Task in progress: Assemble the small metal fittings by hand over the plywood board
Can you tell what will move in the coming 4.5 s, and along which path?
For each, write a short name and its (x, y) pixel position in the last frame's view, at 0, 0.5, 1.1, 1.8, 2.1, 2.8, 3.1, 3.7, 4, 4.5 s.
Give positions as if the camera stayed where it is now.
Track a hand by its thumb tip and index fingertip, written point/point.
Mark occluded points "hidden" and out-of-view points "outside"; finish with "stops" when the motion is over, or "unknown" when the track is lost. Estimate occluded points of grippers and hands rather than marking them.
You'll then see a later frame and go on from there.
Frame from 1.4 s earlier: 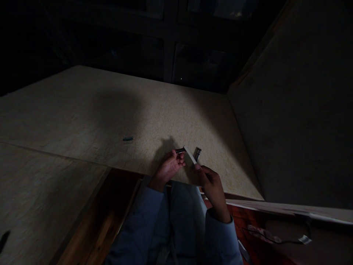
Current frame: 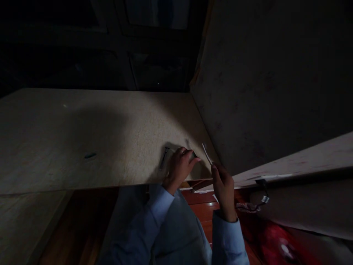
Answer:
green razor cartridge: (194, 155) hidden hidden (203, 158) stops
metal razor handle: (164, 158) (164, 158) (164, 158) (164, 155) (163, 155) (156, 155) stops
green razor cartridge: (90, 155) (90, 155) (90, 155) (90, 155) (90, 155) (90, 155) (91, 157) (93, 160) (96, 162) (120, 170)
clear plastic cartridge case: (90, 157) (90, 157) (90, 157) (90, 157) (90, 157) (90, 157) (90, 158) (90, 159) (91, 163) (110, 171)
left hand: (201, 158)/(196, 154) (205, 159)/(205, 157) (203, 161)/(203, 155) (165, 158)/(162, 152) (162, 160)/(162, 156) (160, 159)/(156, 154) (107, 158)/(94, 147) (100, 163)/(87, 148) (105, 166)/(91, 150) (125, 171)/(120, 153)
right hand: (213, 166)/(209, 165) (214, 162)/(213, 157) (212, 163)/(208, 161) (198, 176)/(195, 172) (181, 179)/(177, 178) (164, 182)/(162, 180) (146, 179)/(145, 178) (109, 173)/(105, 173) (103, 170)/(101, 167) (124, 168)/(120, 167)

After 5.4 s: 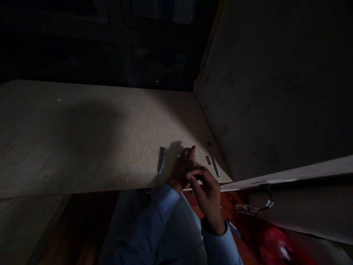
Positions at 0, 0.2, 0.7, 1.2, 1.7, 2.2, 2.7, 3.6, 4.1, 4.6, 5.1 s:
metal razor handle: (161, 160) (161, 160) (161, 160) (158, 157) (144, 164) (143, 167) (147, 169) (139, 167) (138, 164) (143, 177) (146, 171)
green razor cartridge: (190, 173) (197, 172) (202, 168) (184, 153) (169, 154) (160, 165) (160, 169) (153, 165) (157, 163) (158, 162) (155, 163)
clear plastic cartridge case: (192, 159) (202, 157) (199, 157) (197, 158) stops
left hand: (196, 163)/(195, 147) (202, 164)/(198, 147) (198, 163)/(197, 148) (160, 158)/(158, 154) (146, 161)/(148, 157) (153, 169)/(154, 166) (157, 171)/(159, 170) (150, 166)/(153, 167) (143, 162)/(152, 165) (142, 167)/(154, 175) (144, 170)/(151, 180)
right hand: (189, 176)/(189, 176) (197, 176)/(197, 175) (203, 173)/(201, 164) (180, 157)/(184, 148) (165, 158)/(170, 147) (158, 168)/(159, 158) (162, 165)/(160, 161) (151, 173)/(153, 161) (154, 171)/(158, 160) (163, 168)/(159, 157) (161, 168)/(153, 159)

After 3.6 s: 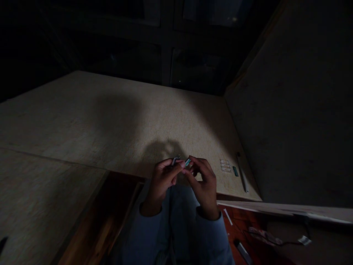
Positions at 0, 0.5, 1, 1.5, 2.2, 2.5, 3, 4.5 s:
metal razor handle: (174, 161) (174, 158) (178, 171) (182, 166) (187, 171) (187, 172) (188, 172) (193, 172)
green razor cartridge: (187, 163) (190, 161) (193, 161) (191, 161) (192, 166) (192, 168) (193, 169) (197, 169)
left hand: (186, 163)/(183, 163) (180, 158)/(183, 162) (179, 162)/(186, 172) (183, 165)/(184, 176) (187, 172)/(185, 183) (186, 173)/(184, 187) (188, 172)/(184, 187) (191, 171)/(187, 185)
right hand: (185, 169)/(188, 158) (187, 168)/(191, 159) (199, 168)/(193, 156) (198, 167)/(188, 156) (197, 176)/(190, 160) (197, 176)/(190, 162) (196, 177)/(190, 162) (203, 174)/(194, 163)

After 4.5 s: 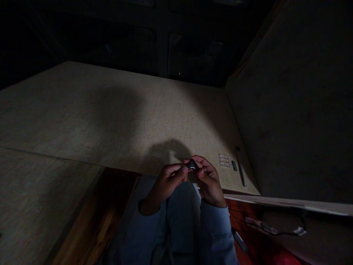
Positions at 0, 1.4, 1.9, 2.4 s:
metal razor handle: (189, 169) (207, 166) (212, 159) (217, 153)
green razor cartridge: (194, 164) (211, 150) (214, 148) (217, 147)
left hand: (187, 167)/(184, 181) (212, 161)/(211, 160) unknown
right hand: (200, 170)/(191, 158) (228, 159)/(222, 156) (234, 162)/(226, 162) (226, 159)/(215, 160)

